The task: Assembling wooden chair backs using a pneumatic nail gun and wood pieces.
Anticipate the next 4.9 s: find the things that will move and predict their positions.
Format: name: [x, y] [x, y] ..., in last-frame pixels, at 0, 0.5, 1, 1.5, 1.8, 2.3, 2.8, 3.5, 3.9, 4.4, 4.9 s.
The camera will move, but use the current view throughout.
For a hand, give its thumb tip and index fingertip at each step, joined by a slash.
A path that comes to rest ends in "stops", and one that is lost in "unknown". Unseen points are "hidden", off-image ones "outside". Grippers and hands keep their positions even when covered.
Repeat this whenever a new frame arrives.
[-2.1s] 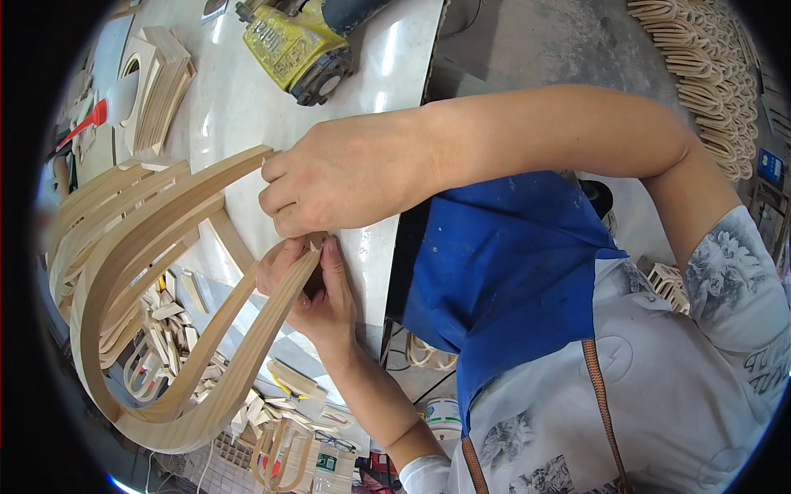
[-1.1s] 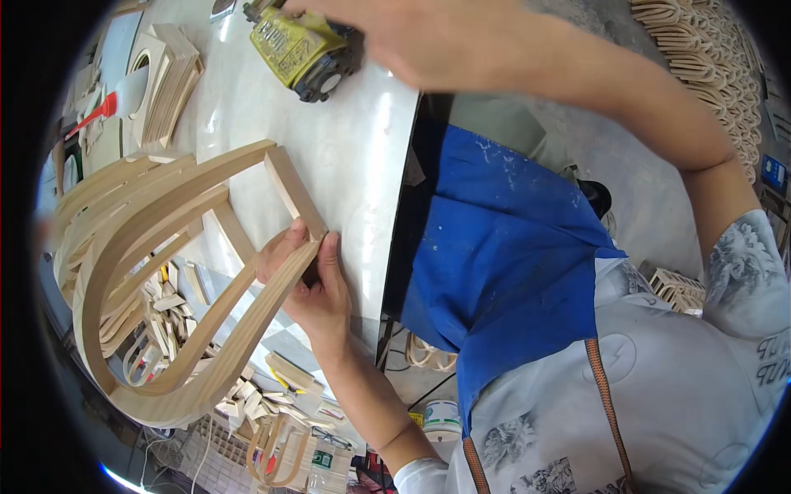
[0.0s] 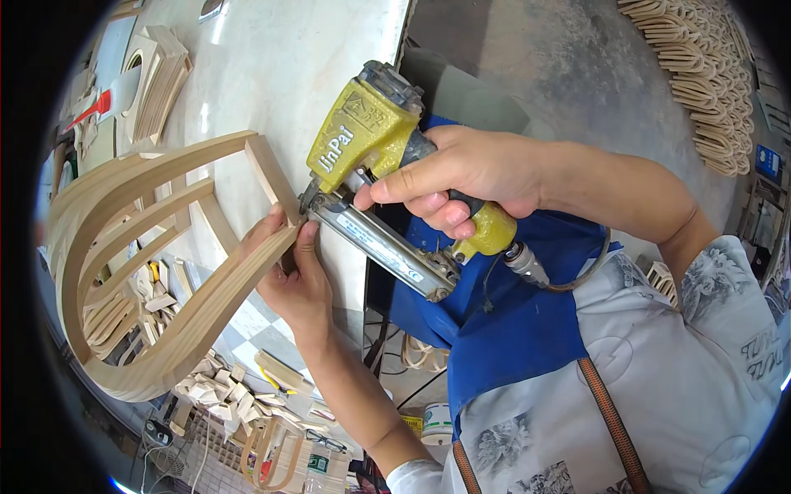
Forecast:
yellow pneumatic nail gun: [395, 173] [391, 173] [392, 174] [352, 97] [357, 101] [367, 108] [375, 118] [372, 124] [361, 122] [359, 115] [355, 102]
arched wooden frame: [173, 259] [172, 263] [169, 261] [182, 265] [181, 274] [180, 275] [181, 277] [182, 273] stops
short wooden crosspiece: [272, 177] [271, 181] [270, 178] [285, 199] [288, 203] [288, 208] [287, 210] stops
left hand: [305, 223]/[275, 207] [304, 226]/[273, 210] [306, 224]/[275, 212] [272, 269]/[246, 237] [233, 220]/[219, 185] [269, 182]/[253, 154] [268, 180]/[251, 159] [269, 180]/[251, 160] [265, 186]/[249, 167] stops
right hand: [377, 200]/[391, 211] [373, 192]/[374, 215] [377, 198]/[374, 216] [402, 80]/[402, 69] [387, 96]/[378, 82] [403, 112]/[399, 99] [410, 127]/[409, 116] [408, 128]/[406, 124] [405, 119]/[406, 123] [408, 123]/[378, 105] [392, 104]/[368, 86]

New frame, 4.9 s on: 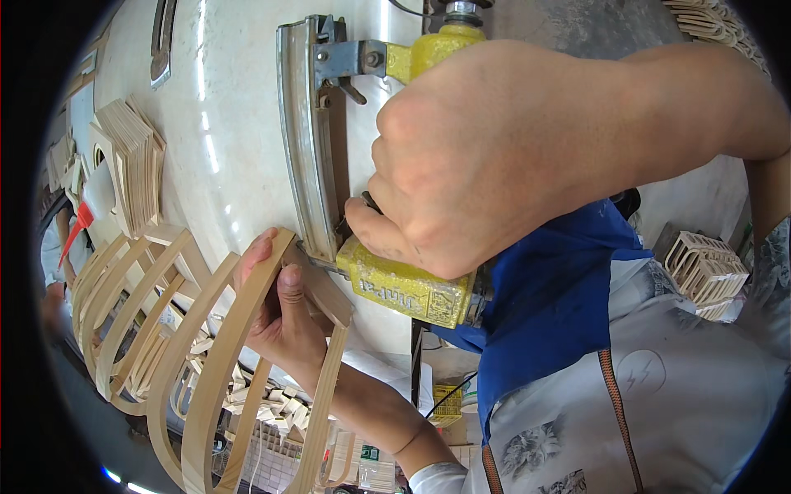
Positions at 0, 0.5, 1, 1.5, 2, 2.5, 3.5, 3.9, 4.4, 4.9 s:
yellow pneumatic nail gun: [373, 191] [376, 187] [377, 184] [377, 180] [383, 183] [379, 185] [229, 110] [208, 157] stops
arched wooden frame: [241, 368] [239, 368] [240, 367] [239, 369] [240, 369] [242, 369] [224, 327] [225, 321] [214, 304] [222, 314]
short wooden crosspiece: [321, 288] [321, 288] [321, 286] [322, 286] [322, 287] [323, 288] [319, 247] [329, 256] [288, 302] [290, 305]
left hand: [289, 263]/[265, 239] [288, 262]/[264, 240] [287, 261]/[265, 240] [288, 260]/[265, 238] [291, 259]/[267, 239] [293, 262]/[268, 241] [263, 312]/[234, 272] [293, 370]/[281, 362] [236, 314]/[222, 312] [377, 382]/[358, 376]
right hand: [420, 194]/[386, 176] [427, 190]/[404, 176] [427, 186]/[402, 174] [426, 167]/[433, 172] [420, 174]/[418, 173] [425, 179]/[421, 172] [312, 83]/[291, 84] [279, 272]/[264, 251] [345, 324]/[311, 310] [438, 357]/[411, 345]

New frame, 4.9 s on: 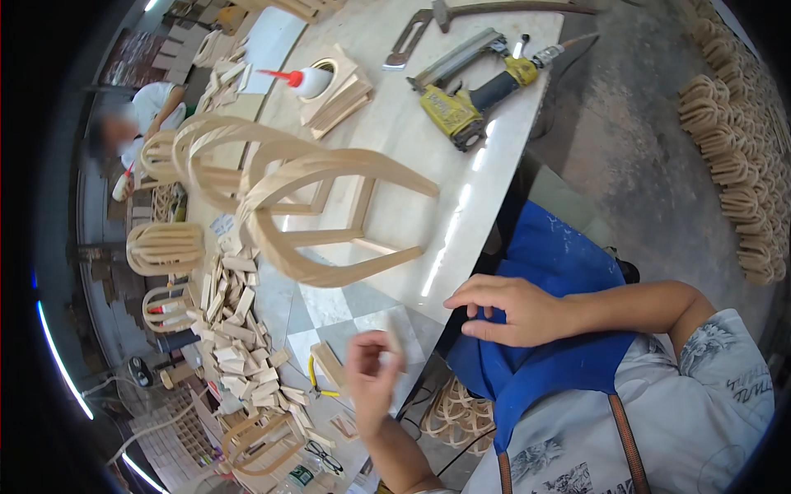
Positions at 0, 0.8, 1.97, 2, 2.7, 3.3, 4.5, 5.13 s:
yellow pneumatic nail gun: [470, 89] [470, 89] [470, 89] [470, 89] [487, 120] [522, 234] [515, 239] [514, 240]
arched wooden frame: [324, 216] [322, 211] [318, 234] [319, 234] [315, 228] [316, 227] [325, 227] [318, 230]
short wooden crosspiece: [395, 340] [440, 234] [435, 242] [435, 242] [429, 218] stops
left hand: [398, 351]/[384, 338] [417, 255]/[407, 244] [438, 257]/[424, 239] [438, 257]/[425, 238] [433, 256]/[423, 237] [435, 257]/[421, 235] [425, 254]/[417, 231] [425, 256]/[416, 233]
right hand: [471, 329]/[455, 311] [458, 223]/[446, 217] [447, 229]/[431, 225] [448, 228]/[430, 224] [517, 125]/[501, 99] [497, 239]/[488, 254] [495, 236]/[493, 259] [496, 236]/[495, 258]

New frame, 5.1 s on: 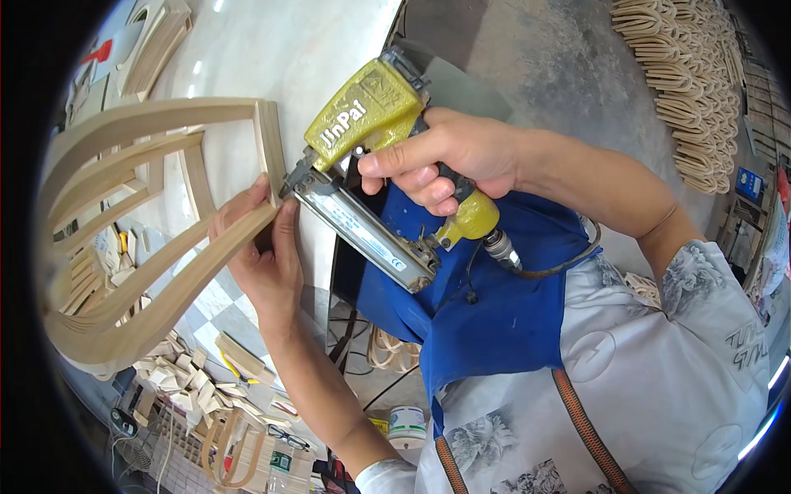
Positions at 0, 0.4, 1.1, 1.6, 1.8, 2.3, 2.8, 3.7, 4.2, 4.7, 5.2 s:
yellow pneumatic nail gun: [386, 167] [363, 3] [373, 94] [387, 88] [383, 84] [375, 81] [377, 79] [374, 75] [373, 74] [363, 27] outside
arched wooden frame: [154, 222] [150, 226] [144, 230] [149, 226] [147, 231] [148, 224] [148, 227] [145, 231] [147, 231] [154, 233] [163, 204]
short wooden crosspiece: [271, 152] [273, 156] [271, 172] [272, 170] [269, 175] [271, 173] [271, 174] [272, 174] [276, 171] [283, 164] [274, 155]
left hand: [284, 204]/[262, 180] [252, 223]/[229, 183] [262, 147]/[240, 112] [256, 149]/[235, 111] [252, 152]/[233, 115] [262, 153]/[241, 117] [259, 150]/[242, 116] [261, 150]/[246, 116] [262, 147]/[248, 111] [269, 144]/[253, 106] [222, 165]/[209, 135]
right hand: [361, 163]/[369, 192] [387, 75]/[409, 87] [379, 128]/[371, 96] [410, 118]/[402, 97] [410, 115]/[408, 100] [403, 110]/[405, 97] [403, 106]/[404, 95] [398, 109]/[393, 89] [393, 101]/[390, 82] [390, 35]/[381, 17] [289, 104]/[238, 69]

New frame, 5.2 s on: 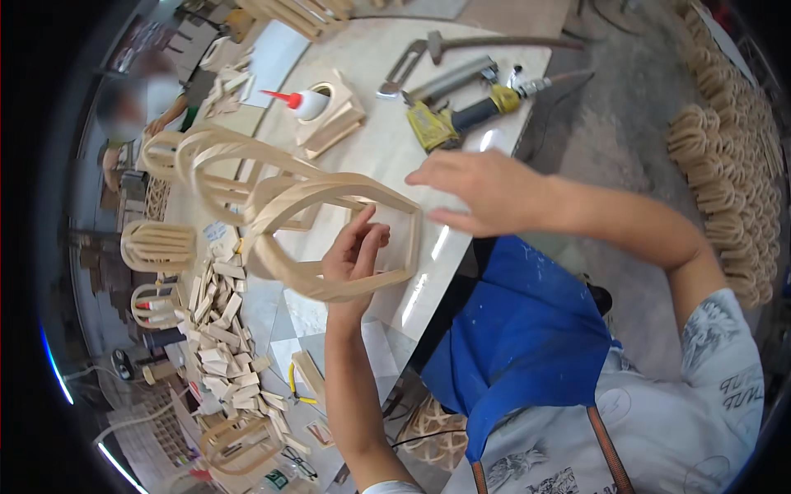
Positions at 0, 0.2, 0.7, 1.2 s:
arched wooden frame: [324, 237] [337, 226] [306, 180] [269, 173]
short wooden crosspiece: [413, 241] [416, 243] [359, 215] [317, 205]
left hand: [377, 234]/[372, 210] [369, 310]/[369, 288] outside [337, 491]/outside
right hand: [438, 215]/[417, 185] [407, 225]/[394, 197] [347, 189]/[356, 179] [306, 178]/[318, 169]

